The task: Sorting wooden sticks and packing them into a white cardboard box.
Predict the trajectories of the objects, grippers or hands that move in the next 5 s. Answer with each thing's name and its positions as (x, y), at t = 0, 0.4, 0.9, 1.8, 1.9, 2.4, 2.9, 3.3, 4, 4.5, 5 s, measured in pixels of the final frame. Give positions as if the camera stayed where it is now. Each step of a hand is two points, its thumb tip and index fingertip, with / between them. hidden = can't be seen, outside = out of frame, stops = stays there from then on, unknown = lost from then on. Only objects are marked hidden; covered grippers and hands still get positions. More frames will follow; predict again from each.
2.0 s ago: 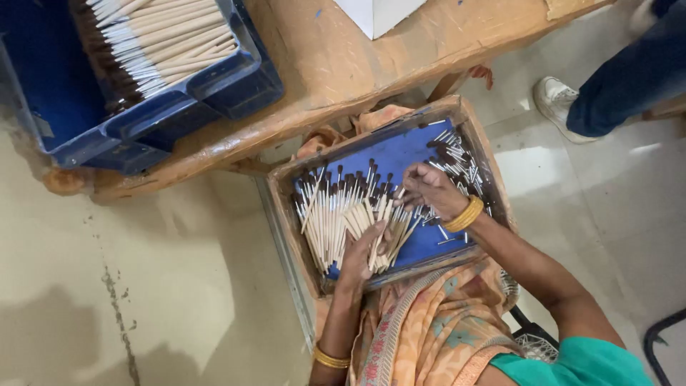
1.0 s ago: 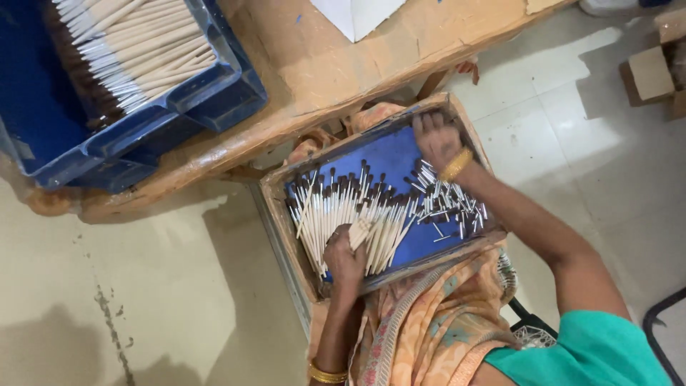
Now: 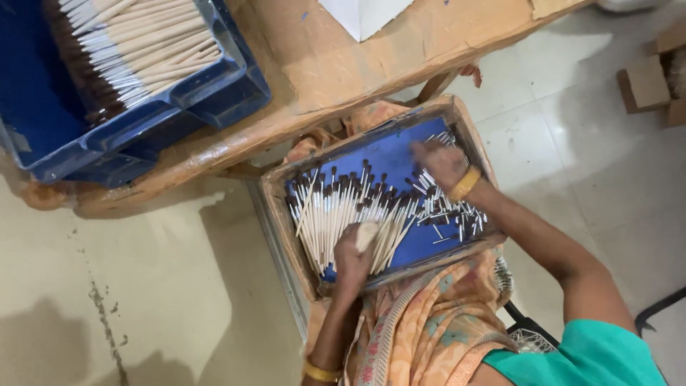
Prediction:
bunch of wooden sticks: (364, 236) (356, 225) (373, 228) (362, 228) (363, 227) (355, 240) (361, 227) (374, 228) (348, 227) (367, 231) (392, 233)
left hand: (371, 237)/(372, 223) (371, 229)/(372, 226) (386, 228)/(387, 221) (374, 222)/(379, 211) (377, 223)/(380, 213) (369, 243)/(368, 231) (374, 219)/(379, 210) (386, 228)/(387, 220) (360, 229)/(361, 220) (386, 229)/(385, 220) (393, 237)/(396, 221)
right hand: (425, 157)/(420, 146) (409, 149)/(416, 147) (397, 192)/(396, 190) (401, 178)/(398, 178) (401, 182)/(399, 184) (439, 145)/(434, 132) (407, 170)/(404, 170) (398, 191)/(398, 193) (422, 144)/(427, 140) (406, 190)/(405, 190) (434, 215)/(410, 206)

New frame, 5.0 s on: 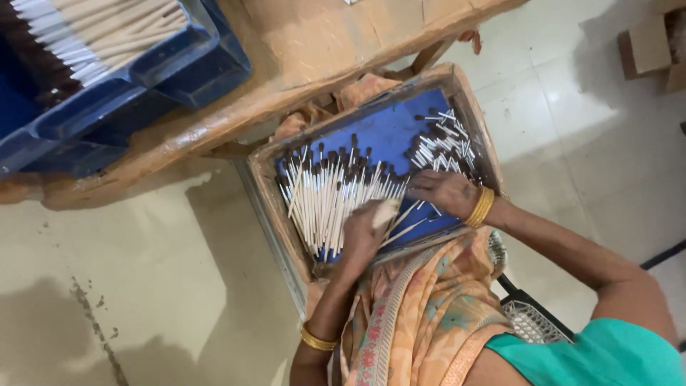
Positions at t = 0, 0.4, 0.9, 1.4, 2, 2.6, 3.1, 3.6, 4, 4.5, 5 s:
bunch of wooden sticks: (385, 213) (366, 220) (355, 221) (379, 225) (345, 217) (359, 216) (344, 220) (356, 219) (351, 224) (354, 220) (365, 219)
pile of wooden paintbrushes: (337, 200) (324, 198) (317, 203) stops
wooden paintbrush: hidden (413, 164) (376, 201) (391, 202) (380, 207) stops
left hand: (386, 217)/(389, 200) (364, 231)/(364, 212) (369, 210)/(373, 198) (379, 226)/(382, 208) (363, 213)/(359, 196) (379, 210)/(380, 204) (354, 224)/(358, 216) (368, 217)/(374, 207) (359, 224)/(359, 215) (366, 215)/(374, 203) (364, 226)/(359, 210)
right hand: (428, 194)/(404, 185) (434, 166)/(419, 157) (399, 167)/(395, 164) (398, 180)/(400, 183) (401, 145)/(400, 133) (397, 177)/(396, 177) (399, 151)/(396, 144) (394, 176)/(391, 176) (393, 168)/(400, 159) (392, 167)/(389, 168) (380, 186)/(384, 191)

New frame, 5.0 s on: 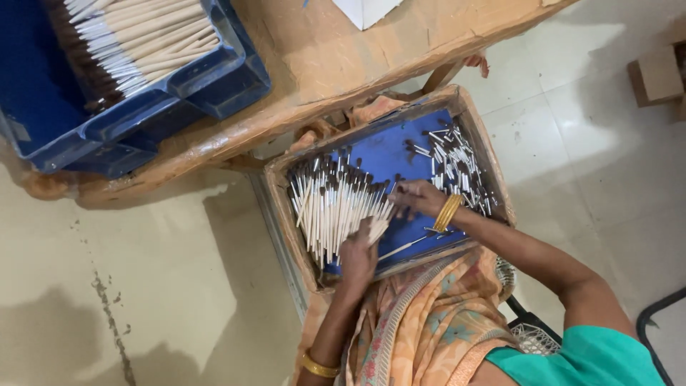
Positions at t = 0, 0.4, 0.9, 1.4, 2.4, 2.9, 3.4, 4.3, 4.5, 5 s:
bunch of wooden sticks: (376, 229) (350, 234) (362, 227) (367, 226) (361, 228) (361, 230) (349, 227) (363, 231) (364, 230) (378, 233)
left hand: (374, 236)/(370, 220) (361, 234)/(365, 224) (377, 220)/(380, 213) (387, 221)/(391, 216) (372, 222)/(381, 225) (381, 226)/(384, 222) (347, 231)/(343, 216) (377, 229)/(386, 217) (382, 229)/(388, 216) (385, 233)/(385, 219)
right hand: (391, 198)/(395, 202) (420, 152)/(420, 147) (402, 184)/(399, 180) (406, 197)/(408, 191) (396, 184)/(394, 183) (400, 191)/(400, 190) (427, 192)/(415, 183) (406, 188)/(403, 187) (408, 189)/(406, 188) (403, 197)/(403, 198)

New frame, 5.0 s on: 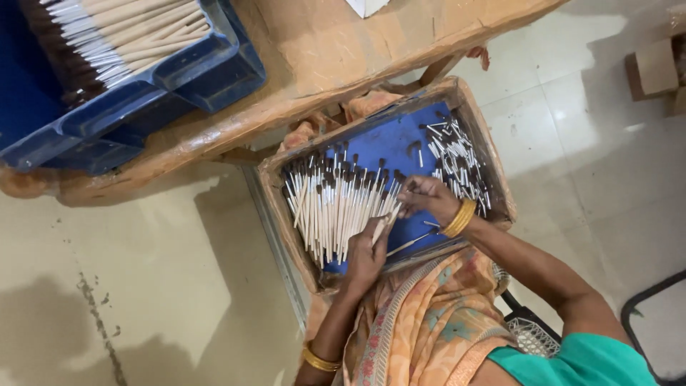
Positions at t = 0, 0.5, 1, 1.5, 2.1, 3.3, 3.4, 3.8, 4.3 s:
bunch of wooden sticks: (378, 231) (352, 227) (361, 228) (350, 231) (369, 221) (359, 232) (368, 228) (384, 229) hidden
left hand: (385, 231)/(385, 216) (360, 231)/(367, 224) (381, 227)/(383, 220) (360, 231)/(364, 229) (376, 220)/(383, 204) (366, 235)/(364, 223) (367, 229)/(372, 219) (381, 231)/(387, 232) (407, 243)/(402, 228)
right hand: (404, 193)/(404, 194) (419, 159)/(414, 149) (399, 193)/(397, 195) (429, 152)/(434, 145) (425, 149)/(424, 141) (412, 158)/(415, 150) (400, 168)/(404, 164) (399, 196)/(398, 197) (440, 233)/(430, 223)

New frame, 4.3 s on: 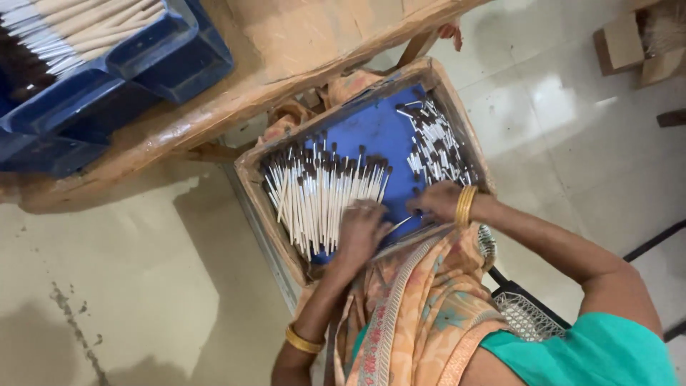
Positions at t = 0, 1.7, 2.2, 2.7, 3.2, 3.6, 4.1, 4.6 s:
bunch of wooden sticks: hidden outside outside (363, 84) (409, 182) (396, 196) (370, 207) (364, 205)
left hand: (390, 225)/(385, 210) (372, 226)/(371, 213) unknown
right hand: (422, 213)/(413, 205) outside unknown

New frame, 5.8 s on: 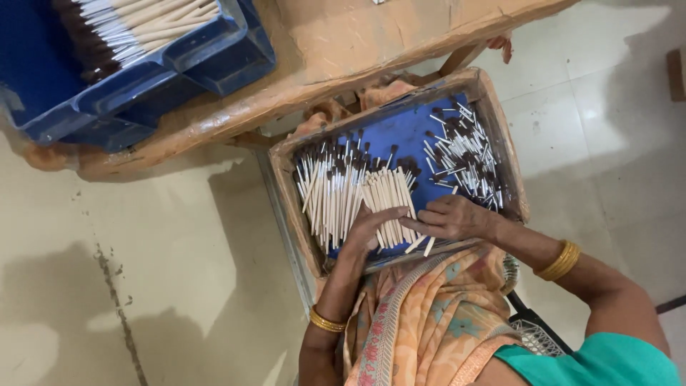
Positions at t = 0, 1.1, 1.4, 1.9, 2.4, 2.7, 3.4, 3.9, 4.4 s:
small bunch of wooden sticks: (427, 236) (424, 191) (416, 228) (421, 235) (428, 197) (429, 197) (436, 200) (423, 202) (426, 201)
right hand: (426, 222)/(401, 219) (409, 198)/(406, 195) (414, 217)/(406, 210) (414, 231)/(393, 218) (409, 205)/(412, 211) (416, 195)/(414, 198) (424, 202)/(424, 206) (410, 224)/(407, 209) (408, 204)/(412, 205)

